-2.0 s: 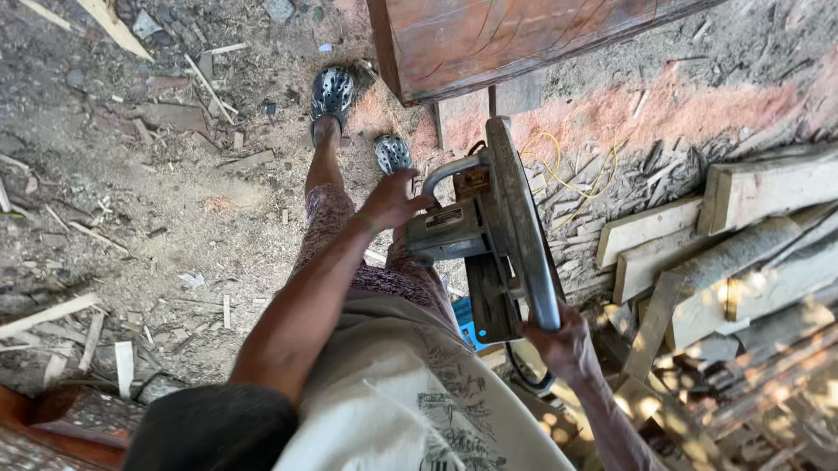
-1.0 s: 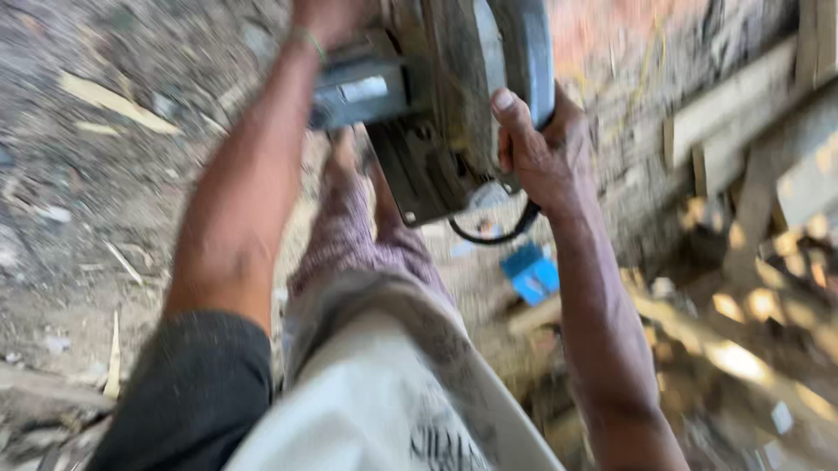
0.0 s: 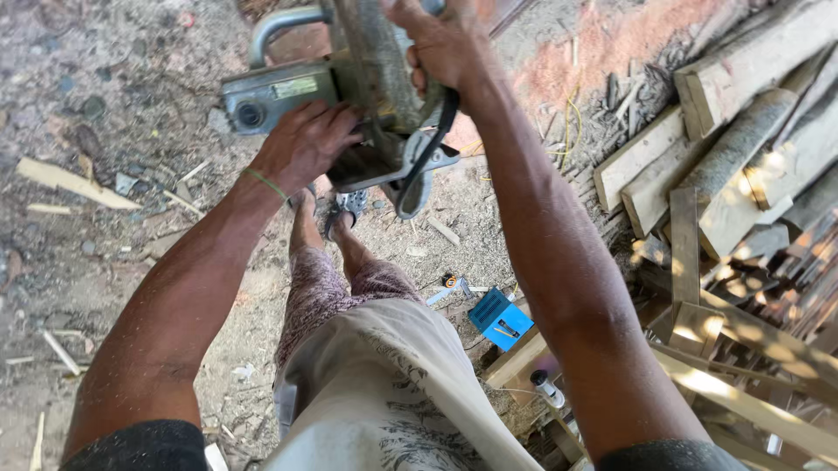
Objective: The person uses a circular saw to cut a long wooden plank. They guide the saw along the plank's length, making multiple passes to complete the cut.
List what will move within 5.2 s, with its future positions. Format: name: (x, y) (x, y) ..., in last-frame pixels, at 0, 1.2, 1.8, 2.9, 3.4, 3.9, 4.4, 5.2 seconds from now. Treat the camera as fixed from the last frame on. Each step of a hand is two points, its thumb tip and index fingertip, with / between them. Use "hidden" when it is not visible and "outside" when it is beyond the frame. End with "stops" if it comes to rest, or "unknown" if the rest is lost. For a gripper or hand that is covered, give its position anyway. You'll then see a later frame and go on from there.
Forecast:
large grey circular saw: (367, 85) (374, 90) (371, 92) (359, 93) (348, 95) (318, 87) (281, 123) (267, 107)
left hand: (357, 136)/(352, 112) (383, 167)/(360, 162) (386, 218)/(378, 200) (354, 120)/(346, 115) (350, 135)/(353, 131) (327, 125)/(342, 100) (270, 125)/(311, 159) (266, 101)/(303, 131)
right hand: (396, 13)/(398, 36) (425, 9)/(422, 33) outside/(431, 12) (396, 44)/(415, 74) (376, 55)/(389, 75) (351, 53)/(366, 66) (277, 73)/(318, 81) (244, 53)/(287, 57)

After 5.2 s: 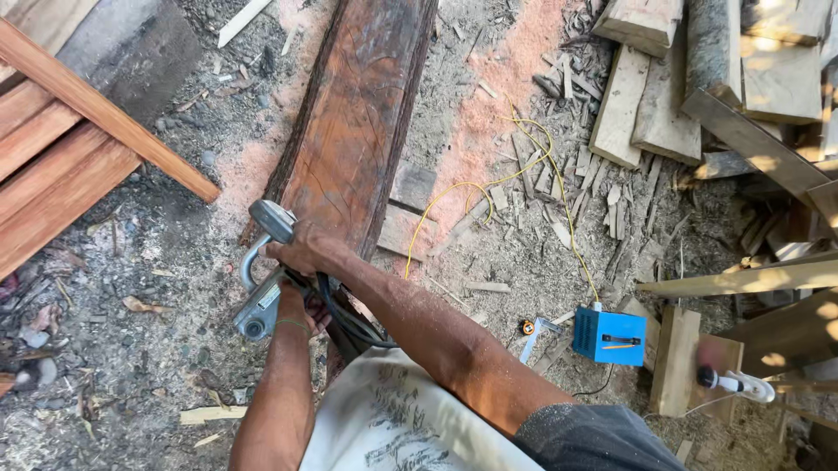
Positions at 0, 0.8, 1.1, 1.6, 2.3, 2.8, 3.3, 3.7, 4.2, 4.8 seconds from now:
large grey circular saw: (285, 277) (252, 277) (270, 297) (307, 349) outside (237, 469) (184, 470) (141, 365) (246, 352) (289, 325)
left hand: (286, 274)/(315, 290) (271, 283)/(289, 293) (226, 286)/(192, 269) (236, 318)/(229, 314) outside/(191, 450) (187, 456)/(186, 440) outside (110, 466)/(100, 445) (185, 343)/(173, 337) (277, 265)/(278, 257)
right hand: (266, 246)/(296, 241) (227, 245)/(263, 234) (246, 293)/(274, 280) (233, 438)/(273, 403) outside outside outside outside outside (214, 423)/(240, 421)

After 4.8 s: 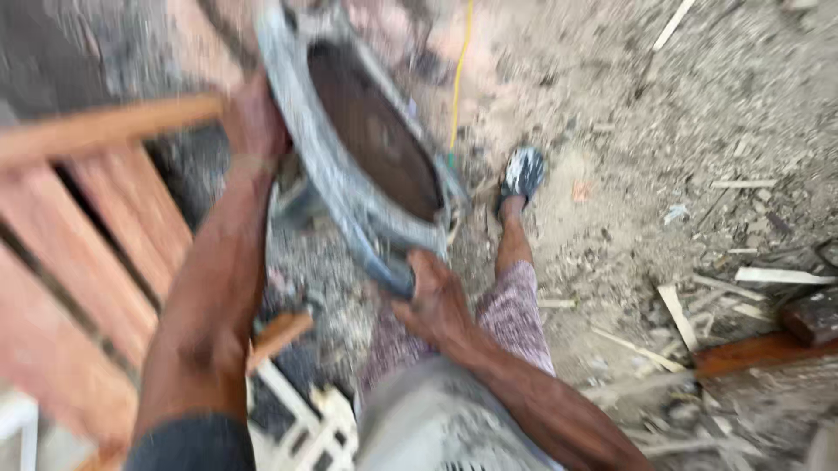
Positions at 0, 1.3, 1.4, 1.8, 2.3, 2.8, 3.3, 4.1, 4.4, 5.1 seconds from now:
large grey circular saw: (356, 150) (361, 159) (356, 137) (356, 181) (364, 169) (352, 166) (349, 156) (346, 161) (348, 155) (342, 148)
left hand: (283, 114)/(276, 106) (302, 91)/(288, 81) (299, 87)/(288, 84) (295, 112)/(283, 108) (298, 110)/(286, 88) (280, 113)/(278, 102) (279, 118)/(274, 103) (292, 114)/(284, 97) (294, 107)/(284, 92) (299, 110)/(280, 82)
right hand: (379, 296)/(407, 266) outside/(387, 4) (422, 65)/(434, 72) (443, 324)/(439, 287) (429, 306)/(432, 282) (432, 310)/(436, 284) (405, 303)/(410, 280) (376, 285)/(398, 267) (379, 282)/(399, 265) (384, 270)/(400, 257)

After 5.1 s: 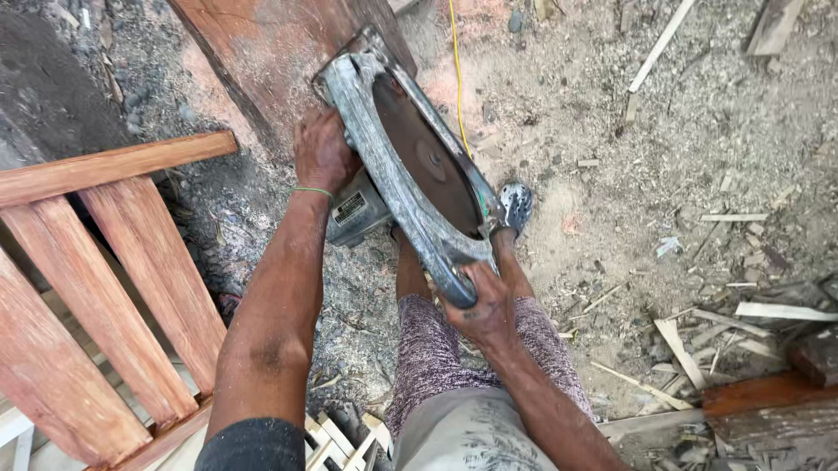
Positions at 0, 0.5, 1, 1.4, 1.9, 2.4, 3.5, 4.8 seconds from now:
large grey circular saw: (403, 167) (409, 154) (408, 158) (411, 146) (413, 143) (429, 155) (431, 142) (432, 125)
left hand: (361, 133)/(347, 109) (358, 131)/(349, 112) (363, 136)/(346, 111) (362, 112)/(351, 85) (342, 107)/(335, 96) (354, 107)/(340, 87) (351, 96)/(334, 87) (357, 101)/(338, 83)
right hand: (439, 280)/(454, 268) (440, 279)/(459, 270) (439, 278)/(455, 269) (443, 273)/(455, 255) (448, 263)/(462, 248) (459, 263)/(471, 248) (463, 254)/(474, 236) (466, 248)/(475, 228)

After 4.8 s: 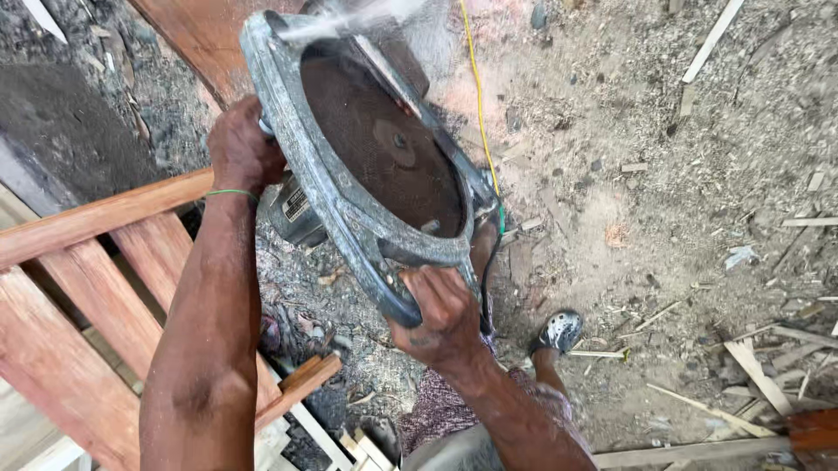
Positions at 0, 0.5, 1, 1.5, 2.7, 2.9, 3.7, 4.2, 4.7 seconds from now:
large grey circular saw: (367, 160) (351, 160) (337, 161) (307, 162) (355, 176) (353, 171) (331, 175) (326, 163) (337, 164)
left hand: (297, 135)/(276, 118) (294, 124)/(277, 106) (285, 128)/(271, 98) (337, 214)/(276, 194) (352, 208)/(275, 170) (351, 208)/(279, 170) (374, 228)/(298, 192) (372, 229)/(293, 192) (372, 224)/(290, 186)
right hand: (394, 305)/(402, 282) (391, 314)/(408, 277) (398, 294)/(399, 280) (391, 278)/(399, 263) (395, 263)/(402, 244) (395, 261)/(401, 242) (382, 262)/(394, 240) stops

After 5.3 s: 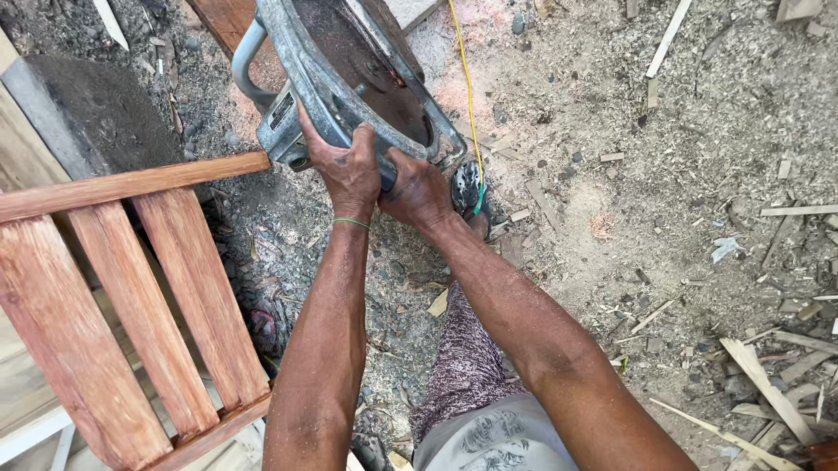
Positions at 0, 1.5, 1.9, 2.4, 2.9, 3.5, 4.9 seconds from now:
large grey circular saw: (343, 85) (393, 142) (425, 212) (462, 263) (447, 272) (426, 216) (403, 122)
left hand: (363, 129)/(294, 97) (334, 96)/(318, 71) (359, 202)/(368, 203) (402, 269)/(401, 269) (395, 288)/(393, 292) (381, 208)/(379, 213) (352, 107)/(350, 106)
right hand: (373, 185)/(386, 163) (438, 247)/(436, 215) (498, 329)/(493, 307) (568, 374)/(560, 351) (570, 378)/(559, 356) (522, 323)/(519, 307) (454, 250)/(452, 229)

